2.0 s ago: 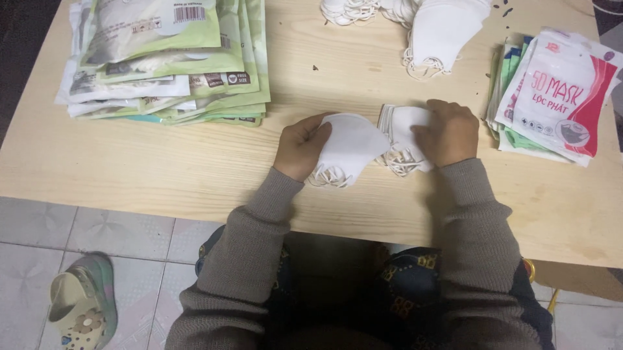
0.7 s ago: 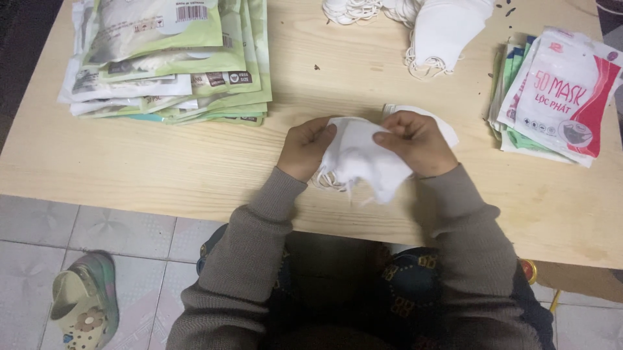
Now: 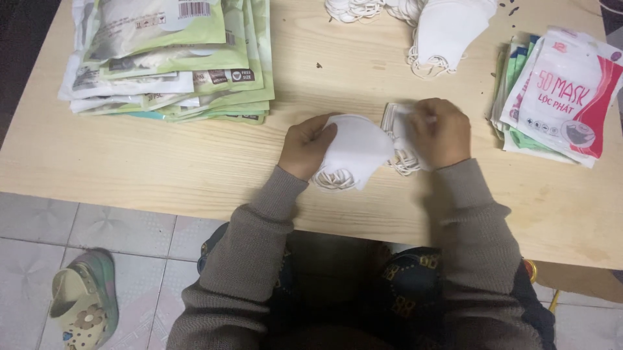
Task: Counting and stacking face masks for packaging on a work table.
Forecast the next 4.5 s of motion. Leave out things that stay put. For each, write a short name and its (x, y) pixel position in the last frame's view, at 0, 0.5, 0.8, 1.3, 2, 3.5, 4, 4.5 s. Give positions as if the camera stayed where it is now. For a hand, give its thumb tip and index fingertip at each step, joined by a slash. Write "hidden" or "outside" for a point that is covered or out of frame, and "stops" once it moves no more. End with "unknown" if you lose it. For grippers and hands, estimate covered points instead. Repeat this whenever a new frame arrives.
stack of white face masks: (350, 154) (348, 152) (347, 151) (339, 161) (350, 154) (344, 162) (352, 154) (350, 151)
white face mask: (409, 134) (414, 135) (421, 150) (365, 155) (357, 150) hidden hidden hidden
white face mask: hidden hidden hidden hidden (410, 132) (361, 156) (358, 150) (354, 146)
white face mask: hidden hidden hidden hidden hidden hidden (408, 132) (430, 108)
right hand: (404, 120)/(409, 105) (423, 121)/(431, 105) (431, 121)/(436, 114) (370, 133)/(372, 127) (410, 130)/(421, 104) (368, 133)/(367, 127) (410, 129)/(426, 101) (461, 96)/(468, 93)

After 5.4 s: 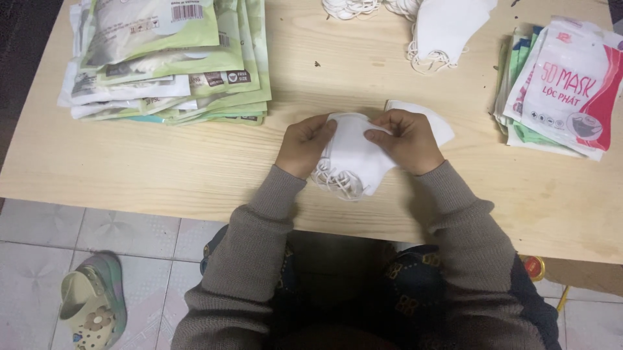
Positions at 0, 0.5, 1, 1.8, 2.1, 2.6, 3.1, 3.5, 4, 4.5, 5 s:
stack of white face masks: (343, 159) (353, 153) (353, 151) (345, 164) (350, 162) (349, 163) (352, 163) (355, 160) (355, 159) (354, 157) (346, 166)
white face mask: hidden (405, 128) (411, 128) (376, 153) (367, 150) (383, 139) (363, 158) (360, 157) (359, 155) (359, 153) hidden
white face mask: hidden hidden hidden hidden hidden hidden hidden (403, 128) (403, 128) (412, 123) (370, 157)
left hand: (338, 121)/(342, 116) (340, 125)/(340, 113) (333, 127)/(337, 116) (338, 124)/(340, 113) (335, 121)/(339, 116) (340, 128)/(340, 118) (344, 130)/(344, 119) (345, 135)/(347, 118) (336, 136)/(338, 102) (332, 135)/(344, 132) (350, 126)/(350, 129)
right hand: (364, 133)/(370, 126) (407, 117)/(414, 100) (421, 115)/(426, 101) (391, 127)/(393, 114) (379, 127)/(382, 119) (399, 121)/(400, 111) (369, 136)/(371, 128) (405, 124)/(414, 99) (404, 131)/(430, 99) (436, 102)/(435, 99) (377, 134)/(377, 126)

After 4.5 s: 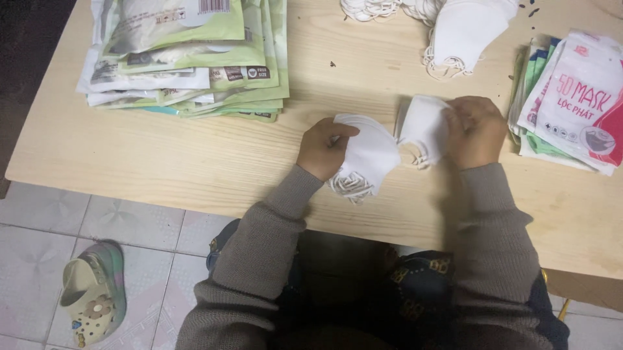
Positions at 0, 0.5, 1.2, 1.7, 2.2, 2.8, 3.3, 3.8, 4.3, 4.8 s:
stack of white face masks: (365, 157) (358, 166) (368, 158) (365, 156) (364, 161) (372, 157) (372, 157) (365, 181) (361, 171) (363, 155)
small bundle of white face masks: (466, 33) (466, 33) (466, 33) (466, 33) (466, 33) (466, 33) (466, 33) (462, 57) (469, 64) (444, 107)
white face mask: (425, 126) (383, 158) (374, 154) (370, 151) hidden hidden hidden hidden hidden hidden
white face mask: hidden (417, 109) (418, 127) (436, 117) (373, 150) (368, 158) (372, 158) (364, 182) (359, 171) (364, 155)
left hand: (344, 134)/(356, 132) (365, 126)/(363, 129) (352, 126)/(352, 130) (350, 126)/(353, 133) (348, 117)/(354, 130) (354, 127)/(354, 127) (352, 127)/(355, 128) (345, 156)/(346, 160) (341, 145)/(343, 149) (343, 127)/(346, 129)
right hand: (450, 107)/(450, 104) (390, 135)/(391, 128) (428, 130)/(446, 101) (451, 114)/(460, 108) (383, 144)/(390, 119) (426, 113)/(435, 99) (442, 97)/(447, 89) (459, 67)/(514, 12) (478, 72)/(502, 55) (447, 106)/(457, 80)

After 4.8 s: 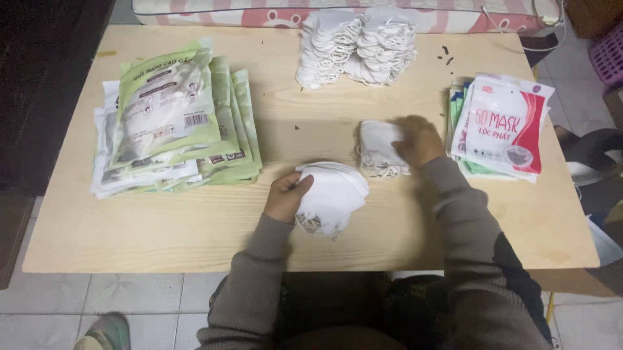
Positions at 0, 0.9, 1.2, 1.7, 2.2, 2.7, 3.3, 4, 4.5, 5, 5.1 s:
white face mask: hidden (392, 148) (358, 189) (340, 192) (338, 191) (337, 190) hidden hidden hidden hidden hidden
white face mask: hidden hidden hidden hidden hidden (388, 153) (350, 185) (340, 187) stops
right hand: (392, 143)/(396, 122) (413, 140)/(417, 135) (370, 170)/(373, 164) (354, 173)/(357, 168) (389, 149)/(401, 132) (403, 147)/(410, 141) (362, 167)/(368, 161) (377, 153)/(383, 146) (400, 149)/(410, 134) (417, 137)/(419, 134) (399, 144)/(401, 141)

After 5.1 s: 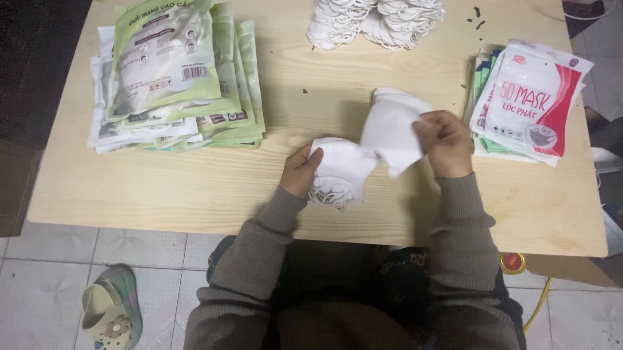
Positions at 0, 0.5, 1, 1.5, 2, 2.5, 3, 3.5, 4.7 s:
white face mask: (393, 135) (343, 166) (346, 165) (346, 167) hidden hidden hidden hidden hidden
white face mask: hidden hidden (397, 122) (401, 122) (348, 169) (347, 169) (346, 167) (345, 165) hidden
white face mask: hidden hidden hidden hidden hidden (398, 123) (397, 126) (398, 117) (348, 165)
right hand: (412, 122)/(414, 118) (359, 151)/(360, 146) (405, 128)/(424, 106) (423, 116)/(428, 113) (362, 151)/(365, 146) (402, 128)/(430, 105) (426, 120)/(426, 117) (422, 115)/(423, 110) (404, 125)/(413, 117)

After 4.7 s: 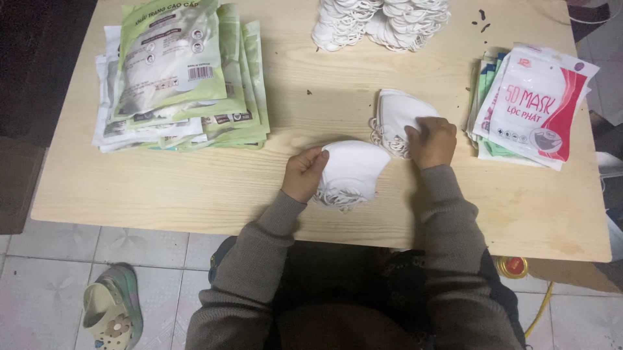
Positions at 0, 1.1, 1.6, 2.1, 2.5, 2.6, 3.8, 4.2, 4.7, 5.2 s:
white face mask: (403, 122) (346, 164) (353, 164) (353, 167) (352, 167) hidden hidden hidden hidden hidden
white face mask: hidden hidden hidden (404, 120) (404, 130) (370, 150) (354, 167) (354, 168) hidden hidden
white face mask: hidden hidden hidden hidden hidden hidden (403, 122) (403, 114) (347, 169) (356, 156)
left hand: (325, 150)/(333, 148) (316, 149)/(328, 149) (325, 150)/(330, 147) (326, 151)/(334, 151) (324, 151)/(332, 152) (321, 151)/(329, 153) (326, 161)/(320, 138) (329, 163)/(336, 155) (331, 152)/(335, 155) (320, 147)/(329, 142)
right hand: (409, 128)/(418, 120) (363, 161)/(362, 159) (397, 128)/(400, 123) (409, 129)/(412, 126) (412, 133)/(410, 129) (385, 159)/(382, 153) (410, 129)/(411, 127) (424, 120)/(422, 119) (364, 170)/(363, 166) (410, 124)/(412, 118)

